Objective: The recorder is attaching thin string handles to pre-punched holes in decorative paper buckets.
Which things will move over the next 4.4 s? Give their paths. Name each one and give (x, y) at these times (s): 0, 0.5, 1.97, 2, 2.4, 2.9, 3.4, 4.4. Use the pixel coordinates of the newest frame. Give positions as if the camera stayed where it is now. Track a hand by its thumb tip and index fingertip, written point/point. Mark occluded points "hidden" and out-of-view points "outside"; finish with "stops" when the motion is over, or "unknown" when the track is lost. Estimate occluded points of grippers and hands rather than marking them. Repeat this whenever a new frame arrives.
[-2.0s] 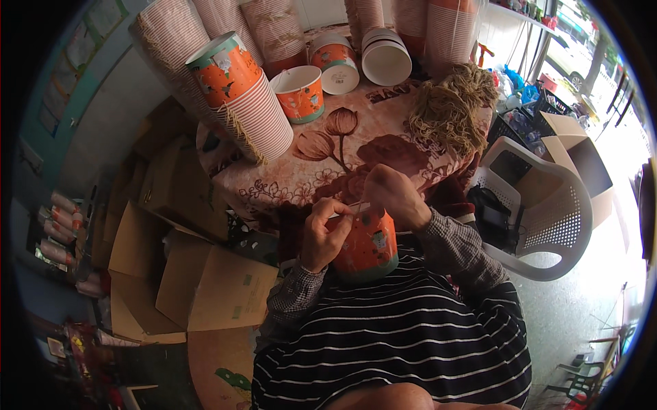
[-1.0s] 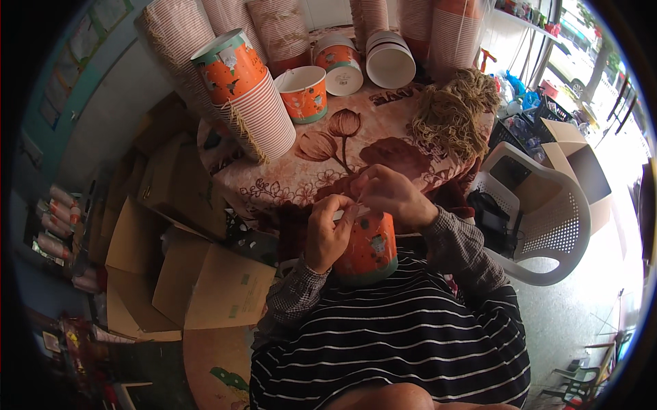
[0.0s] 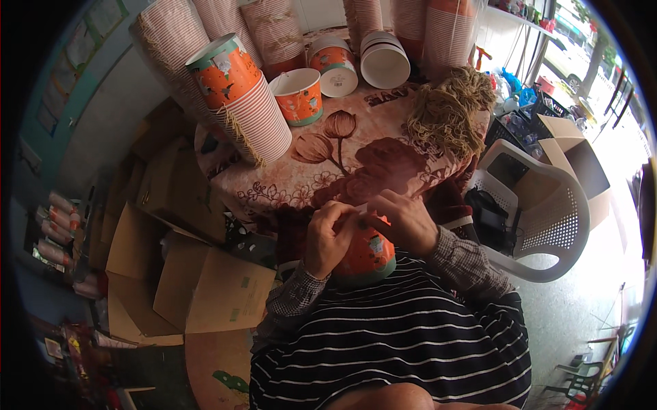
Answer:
orange paper bucket with string handle: (365, 249) (363, 252) (366, 247) (366, 246) (356, 240) (357, 221) (343, 194) (253, 44)
left hand: (359, 217)/(356, 208) (349, 216)/(348, 212) (360, 222)/(356, 221) (360, 222)/(357, 221) (352, 233)/(347, 228) (350, 245)/(343, 240) (359, 243)/(340, 224) (186, 101)/(194, 94)
right hand: (372, 222)/(375, 211) (363, 217)/(360, 211) (388, 219)/(378, 206) (389, 219)/(379, 206) (417, 228)/(410, 222) (410, 240)/(407, 242) (400, 222)/(397, 223) (314, 39)/(313, 29)

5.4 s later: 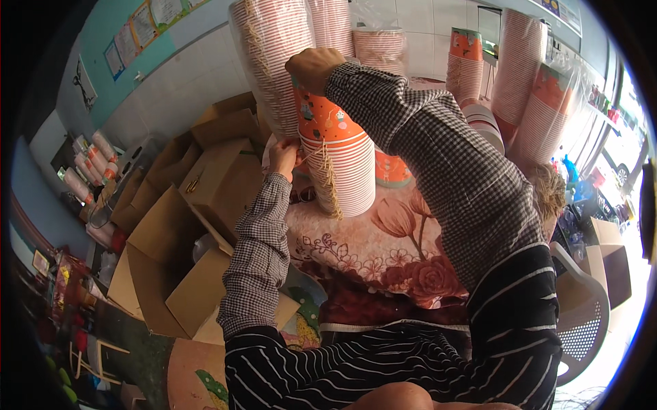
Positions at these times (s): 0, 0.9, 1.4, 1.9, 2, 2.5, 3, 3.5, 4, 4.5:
orange paper bucket with string handle: (391, 168) (391, 168) (417, 165) (433, 167) (428, 166) (412, 166) stops
left hand: (298, 141)/(301, 141) (380, 202)/(382, 192) (419, 179)/(423, 170) (419, 176)/(415, 165) (419, 179)/(417, 168) (432, 192)/(432, 181) (428, 191)/(426, 185) (428, 189)/(429, 179) (430, 196)/(435, 191) (426, 191)/(430, 184)
right hand: (301, 83)/(297, 74) (428, 181)/(426, 179) (443, 192)/(448, 174) (460, 183)/(458, 178) (457, 184)/(453, 184) (430, 204)/(427, 199) (427, 206)/(425, 201) (431, 203)/(429, 199) stops

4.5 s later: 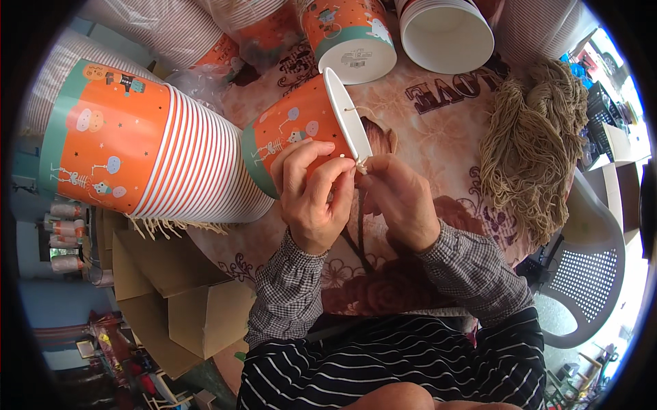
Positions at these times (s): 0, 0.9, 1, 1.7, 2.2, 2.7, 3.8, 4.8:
orange paper bucket with string handle: (305, 132) (312, 138) (311, 139) (316, 140) (320, 143) (320, 141) (406, 404) outside
left hand: (347, 166)/(347, 158) (343, 171)/(338, 166) (343, 175)/(338, 170) (347, 183)/(341, 177) (350, 188)/(359, 162) (350, 188)/(351, 164) (365, 358)/(338, 288) outside
right hand: (365, 180)/(363, 169) (361, 188)/(362, 173) (365, 184)/(366, 165) (368, 169)/(361, 170) (373, 171)/(363, 176) (375, 172)/(364, 174) (391, 393)/(389, 381) outside

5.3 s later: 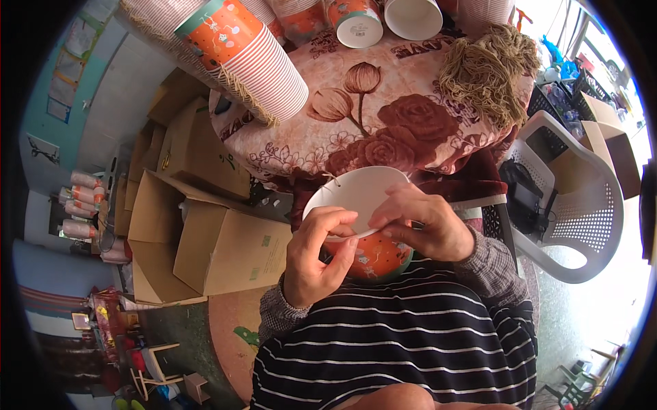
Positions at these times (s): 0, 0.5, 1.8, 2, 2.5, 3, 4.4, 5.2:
orange paper bucket with string handle: (364, 228) (373, 226) (377, 227) (378, 227) (379, 227) stops
left hand: (351, 235)/(351, 215) (363, 227)/(377, 194) (366, 211)/(371, 196) (367, 210)/(369, 197) (366, 217)/(367, 213) stops
right hand: (388, 233)/(381, 223) (393, 226)/(386, 214) (388, 226)/(386, 214) (387, 221)/(387, 214) (388, 216)/(390, 211) (386, 218)/(385, 214) stops

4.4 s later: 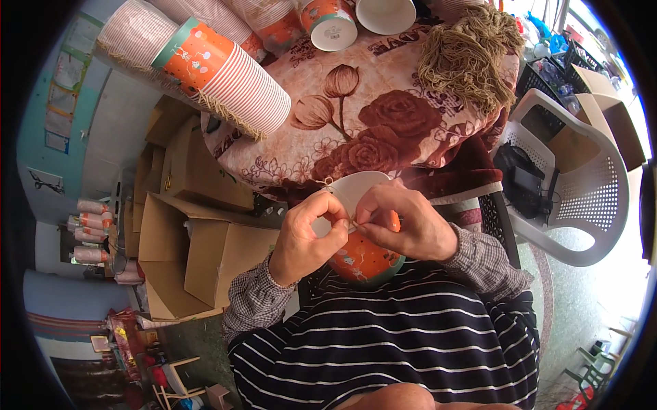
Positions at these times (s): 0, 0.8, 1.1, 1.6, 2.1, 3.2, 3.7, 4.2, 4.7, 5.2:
left hand: (345, 223)/(341, 220) (347, 223)/(343, 220) (346, 224)/(342, 221) (349, 220)/(344, 216) (349, 215)/(346, 214) (353, 219)/(351, 213) stops
right hand: (369, 232)/(366, 220) (366, 227)/(365, 218) (367, 228)/(365, 216) (367, 224)/(365, 215) (372, 221)/(369, 212) (372, 217)/(371, 208) (372, 219)/(369, 210) (373, 216)/(371, 207) stops

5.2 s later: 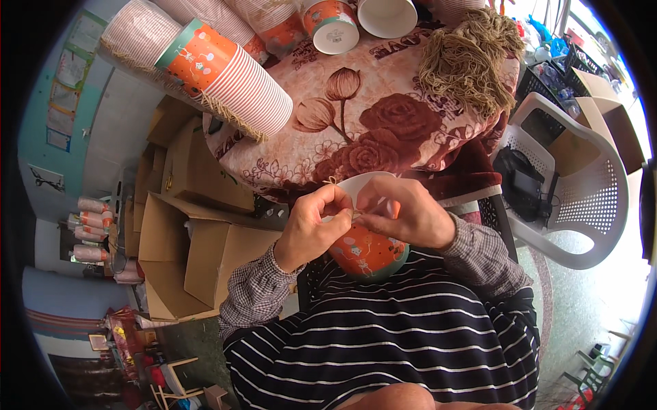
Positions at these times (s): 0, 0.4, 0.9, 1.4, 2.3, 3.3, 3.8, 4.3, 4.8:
left hand: (351, 214)/(349, 212) (353, 209)/(352, 208) (359, 206)/(355, 202) (356, 208)/(359, 207) (360, 209)/(363, 206) (363, 205)/(360, 201) (357, 202)/(355, 200) (356, 203)/(356, 202) (348, 202)/(352, 203)
right hand: (368, 216)/(367, 206) (368, 203)/(371, 199) (368, 201)/(370, 197) (364, 201)/(366, 198) (370, 203)/(370, 200) (371, 194)/(373, 193) (372, 199)/(374, 192) stops

